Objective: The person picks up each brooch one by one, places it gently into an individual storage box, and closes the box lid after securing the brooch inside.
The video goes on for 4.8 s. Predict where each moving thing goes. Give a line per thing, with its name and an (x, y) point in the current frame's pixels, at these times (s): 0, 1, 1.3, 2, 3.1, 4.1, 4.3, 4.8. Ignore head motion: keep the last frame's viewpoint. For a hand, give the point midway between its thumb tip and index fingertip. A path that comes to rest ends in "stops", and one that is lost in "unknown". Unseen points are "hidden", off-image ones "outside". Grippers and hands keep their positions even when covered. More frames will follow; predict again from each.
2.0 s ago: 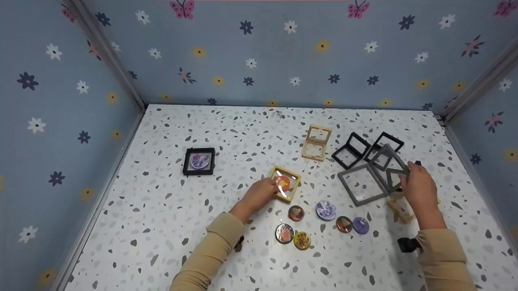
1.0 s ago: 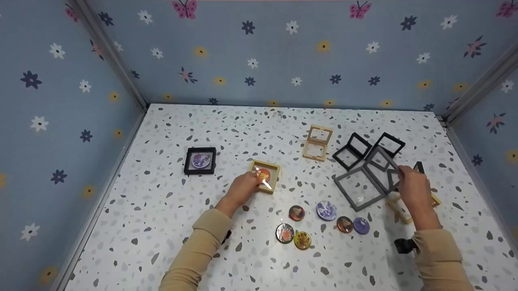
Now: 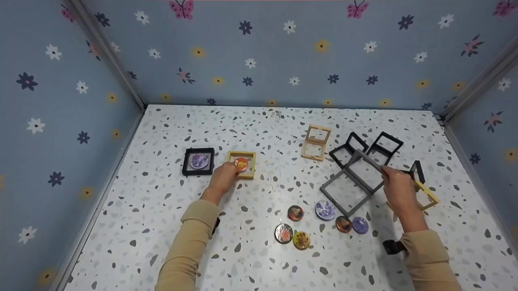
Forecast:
large gray hinged box: (351, 185) (341, 184) stops
left hand: (232, 171) (224, 165) (224, 165) (241, 164) (297, 197) (313, 214) stops
right hand: (376, 167) (363, 166) stops

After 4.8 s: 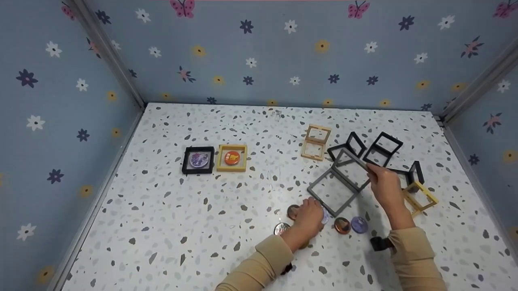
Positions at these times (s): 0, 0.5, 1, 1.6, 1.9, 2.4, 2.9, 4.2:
purple and white round brooch: (321, 215) (323, 214) (327, 204) (331, 192) stops
left hand: (312, 210) (313, 209) (320, 198) (325, 184) (327, 183) (328, 184) (327, 184) (307, 188)

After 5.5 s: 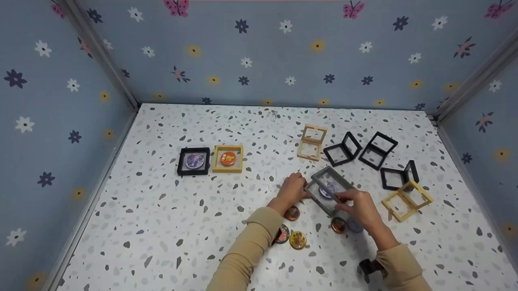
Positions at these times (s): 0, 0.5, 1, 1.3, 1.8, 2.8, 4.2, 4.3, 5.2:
large gray hinged box: (330, 190) (330, 189) (330, 190) (330, 190) (330, 190) (331, 191) (302, 189) (300, 188) (279, 179)
purple and white round brooch: (328, 190) (328, 190) (328, 190) (328, 190) (328, 190) (328, 191) (301, 189) (298, 188) (278, 178)
left hand: (302, 187) (302, 188) (303, 188) (303, 188) (302, 188) (310, 193) (289, 196) (287, 195) (267, 188)
right hand: (329, 196) (322, 204) (320, 208) (321, 210) (320, 209) (335, 202) (428, 198) (427, 198) (423, 197)

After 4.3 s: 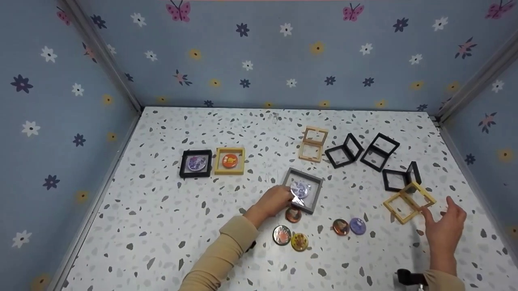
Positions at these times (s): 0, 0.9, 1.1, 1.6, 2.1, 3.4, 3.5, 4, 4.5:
large gray hinged box: (301, 190) (281, 181) (277, 180) (270, 173) (268, 167) (266, 163) stops
purple and white round brooch: (299, 190) (280, 180) (276, 179) (270, 173) (267, 167) (265, 164) stops
yellow hinged box: (409, 202) (407, 204) (405, 203) (394, 202) (382, 200) (353, 195) (351, 196) (338, 195) (328, 198)
left hand: (289, 197) (268, 190) (264, 188) (257, 184) (257, 178) (255, 173) stops
right hand: (430, 200) (426, 198) (423, 199) (413, 199) (399, 195) (367, 191) (364, 191) (351, 190) (341, 191)

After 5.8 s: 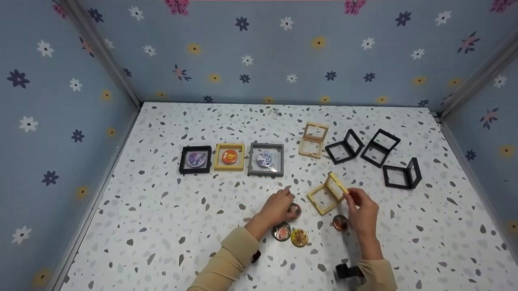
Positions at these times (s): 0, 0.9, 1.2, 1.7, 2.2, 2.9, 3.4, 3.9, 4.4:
dark green and orange round brooch: (293, 211) (296, 211) (303, 208) (314, 202) (322, 199) stops
left hand: (290, 204) (291, 211) (298, 207) (310, 200) (316, 201) (318, 198) (318, 195) (312, 197) (302, 193)

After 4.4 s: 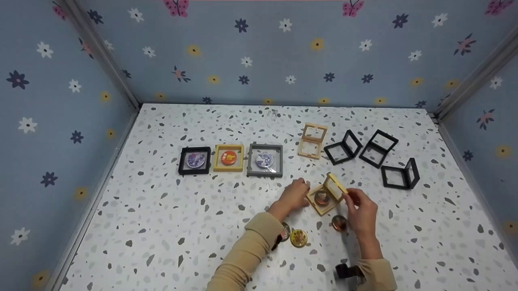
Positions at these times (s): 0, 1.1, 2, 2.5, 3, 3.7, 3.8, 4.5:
left hand: (301, 194) (305, 193) (305, 193) (304, 193) (304, 192) (303, 193) (303, 192) (313, 199)
right hand: (338, 188) (328, 194) (316, 203) (315, 207) (314, 207) (315, 205) (315, 205) (332, 175)

